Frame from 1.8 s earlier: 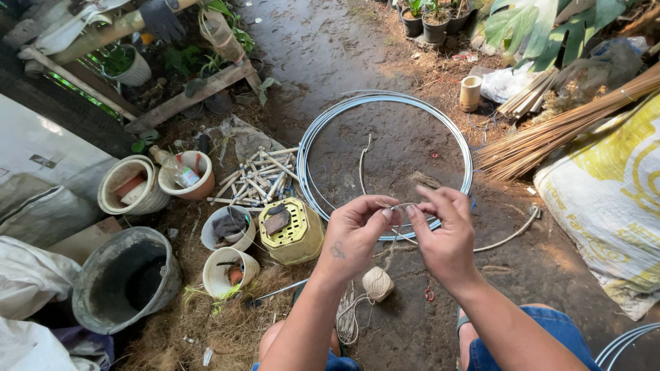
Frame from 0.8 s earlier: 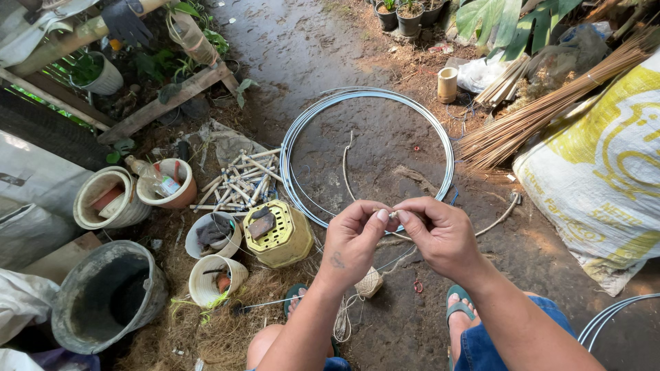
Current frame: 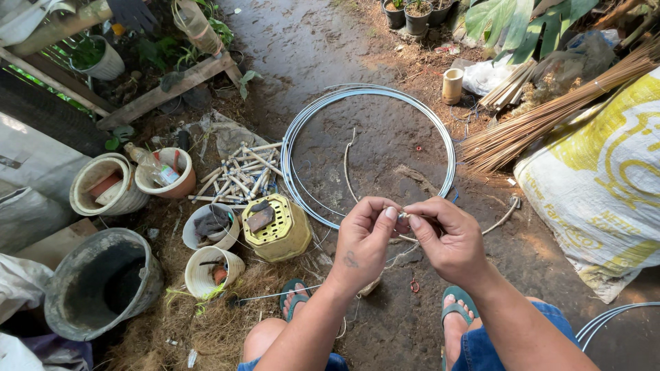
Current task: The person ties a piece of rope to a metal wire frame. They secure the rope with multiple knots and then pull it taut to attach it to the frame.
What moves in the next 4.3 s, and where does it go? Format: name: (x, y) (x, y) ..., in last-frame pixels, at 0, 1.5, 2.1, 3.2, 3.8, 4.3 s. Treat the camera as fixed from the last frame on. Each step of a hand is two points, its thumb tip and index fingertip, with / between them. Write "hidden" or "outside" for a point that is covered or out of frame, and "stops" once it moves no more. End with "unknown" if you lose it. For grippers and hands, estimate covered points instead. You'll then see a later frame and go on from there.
thin metal wire hoop: (338, 260) (340, 262) (338, 259) (392, 300) (383, 277) (360, 280)
short piece of beige twine: (402, 215) (410, 224) (406, 214) (402, 240) (383, 238) (370, 237)
left hand: (392, 211)/(398, 209) (404, 225)/(408, 212) (392, 214)/(396, 210) (387, 214)/(393, 210) (372, 213)/(371, 215) (361, 219)/(358, 221)
right hand: (412, 219)/(407, 213) (416, 223)/(406, 216) (429, 222)/(424, 214) (452, 238)/(408, 205) (394, 295)/(407, 252) (381, 255)/(380, 240)

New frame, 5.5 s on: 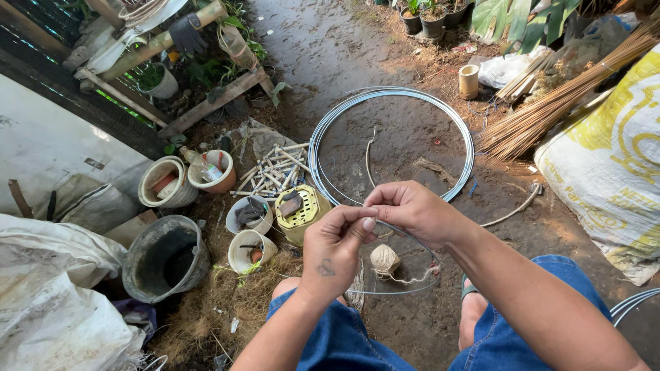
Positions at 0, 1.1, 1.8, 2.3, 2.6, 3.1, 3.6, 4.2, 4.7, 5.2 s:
thin metal wire hoop: (376, 256) (367, 222) (377, 240) (383, 244) (386, 242) (381, 229) (380, 223) (385, 221) (390, 217) (398, 225)
short piece of beige twine: (371, 216) (351, 183) (390, 201) (390, 202) (390, 201) (396, 185) (391, 188) (397, 190) (388, 181) (393, 199)
left hand: (370, 223)/(373, 217) (344, 167)/(340, 169) (380, 185)/(377, 188) (376, 206)/(381, 196) (369, 200)/(380, 183) (390, 192)/(392, 186) (393, 193)/(392, 193) (394, 186)/(393, 181) (379, 178)/(379, 174) (390, 186)/(390, 182)
right hand: (369, 210)/(364, 214) (444, 222)/(442, 213) (409, 218)/(422, 180) (403, 208)/(394, 200) (408, 208)/(398, 201) (409, 193)/(400, 186) (403, 195)/(395, 186) (404, 196)/(400, 183) (387, 221)/(404, 183) (388, 213)/(389, 209)

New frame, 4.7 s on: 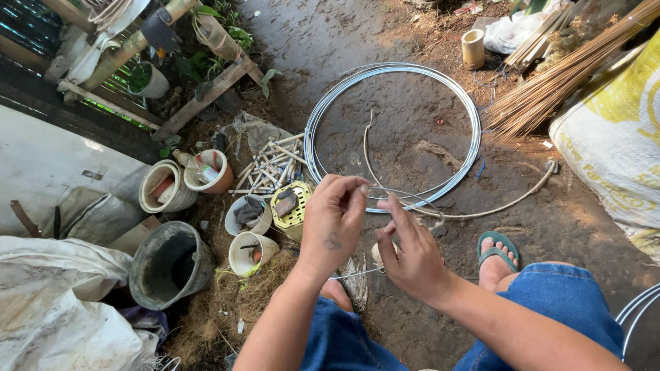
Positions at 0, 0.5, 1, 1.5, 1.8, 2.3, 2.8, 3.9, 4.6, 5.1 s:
thin metal wire hoop: (376, 232) (387, 240) (385, 241) (391, 241) (394, 243) (395, 241) (396, 244) (416, 246) (446, 239) (481, 218)
short piece of beige twine: (373, 192) (381, 210) (390, 201) (399, 210) (399, 213) (395, 207) (401, 213) (416, 207) (469, 228) (534, 149)
left hand: (363, 189)/(364, 184) (376, 198)/(376, 191) (374, 208)/(382, 187) (383, 215)/(404, 192) (391, 217)/(406, 196) (389, 207)/(396, 195) (397, 210)/(401, 202) (410, 205)/(412, 195) (448, 228)/(462, 219) (500, 155)/(513, 148)
right hand: (376, 233)/(393, 192) (377, 225)/(378, 220) (400, 210)/(396, 200) (401, 220)/(400, 219) (397, 223)/(396, 224) (398, 226)/(390, 214) (408, 233)/(404, 227) (432, 225)/(429, 213) (475, 240)/(466, 235) (507, 158)/(503, 160)

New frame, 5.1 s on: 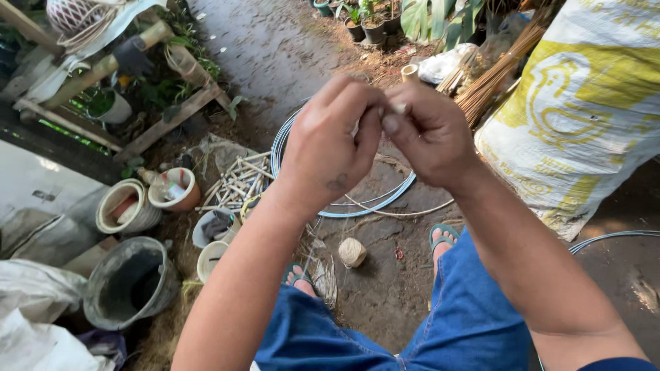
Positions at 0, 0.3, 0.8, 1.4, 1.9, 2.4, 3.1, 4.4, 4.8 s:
thin metal wire hoop: (376, 165) (333, 175) (336, 310) (348, 336) (365, 318) (355, 315) (352, 305) (364, 304) (362, 306)
short piece of beige twine: (397, 108) (356, 92) (297, 262) (340, 302) (366, 288) (377, 287) (351, 288) (352, 277) (353, 273)
left hand: (374, 113)/(378, 104) (325, 100)/(323, 89) (288, 272)/(283, 265) (337, 309)/(335, 307) (365, 286)/(355, 280) (365, 289)/(379, 300) (347, 297)/(336, 292) (346, 286)/(344, 273) (348, 288)/(347, 270)
right hand: (386, 121)/(385, 123) (346, 100)/(345, 99) (303, 258)/(300, 260) (357, 302)/(344, 299) (377, 291)/(369, 281) (381, 310)/(372, 306) (363, 296)/(362, 286) (370, 294)/(365, 281) (369, 284)/(363, 277)

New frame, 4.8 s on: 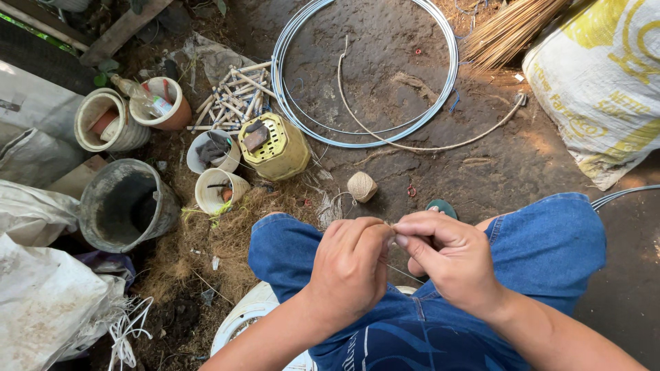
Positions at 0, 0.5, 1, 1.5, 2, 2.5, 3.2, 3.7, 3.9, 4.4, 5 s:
thin metal wire hoop: (398, 268) (400, 264) (398, 271) (399, 275) (381, 274) (378, 280) (374, 275) (374, 276) (379, 278) (377, 272) (385, 263)
short piece of beige twine: (392, 229) (395, 230) (405, 225) (407, 242) (392, 225) (378, 229) (380, 238) (376, 244) (377, 247) (374, 236) (373, 239)
left hand: (386, 247)/(391, 231) (385, 238)/(387, 217) (398, 231)/(395, 222) (397, 244)/(396, 237) (386, 220)/(378, 212) (385, 246)/(368, 222) (364, 239)/(370, 226) (367, 235)/(364, 234) (368, 235)/(367, 232) (367, 242)/(363, 229) (371, 238)/(368, 235)
right hand: (404, 241)/(399, 233) (407, 232)/(400, 229) (415, 230)/(416, 226) (422, 245)/(422, 246) (409, 218)/(399, 221) (394, 224)/(385, 225) (394, 230)/(387, 232) (387, 238)/(383, 241) (391, 240)/(386, 243) (386, 230)/(378, 232) (387, 234)/(376, 234)

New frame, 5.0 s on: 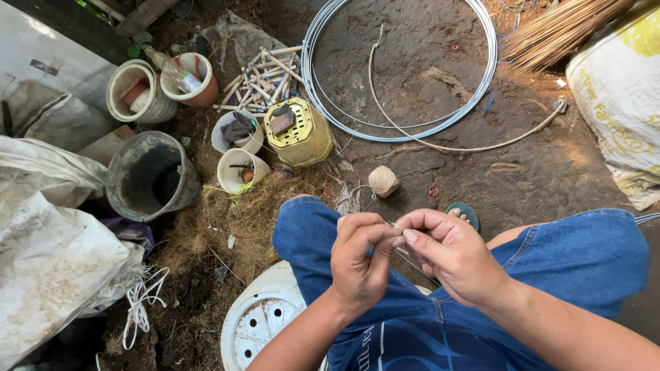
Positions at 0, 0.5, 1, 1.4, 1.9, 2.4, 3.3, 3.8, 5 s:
short piece of beige twine: (398, 237) (395, 237) (398, 233) (395, 229) (391, 231) (389, 230) (390, 236) (409, 207) (417, 188)
left hand: (397, 235)/(394, 233) (392, 240)/(388, 237) (392, 231)/(387, 231) (386, 222)/(382, 220) (383, 216)/(379, 214) (383, 210)/(379, 209) (384, 208)/(382, 211) (389, 195)/(391, 176) (412, 193)/(411, 189)
right hand: (412, 233)/(400, 232) (405, 244)/(394, 229) (405, 237)/(404, 229) (404, 233)/(403, 222) (405, 238)/(402, 235) (406, 234)/(401, 228) (402, 253)/(397, 244) (431, 206)/(423, 202) (432, 190)/(428, 186)

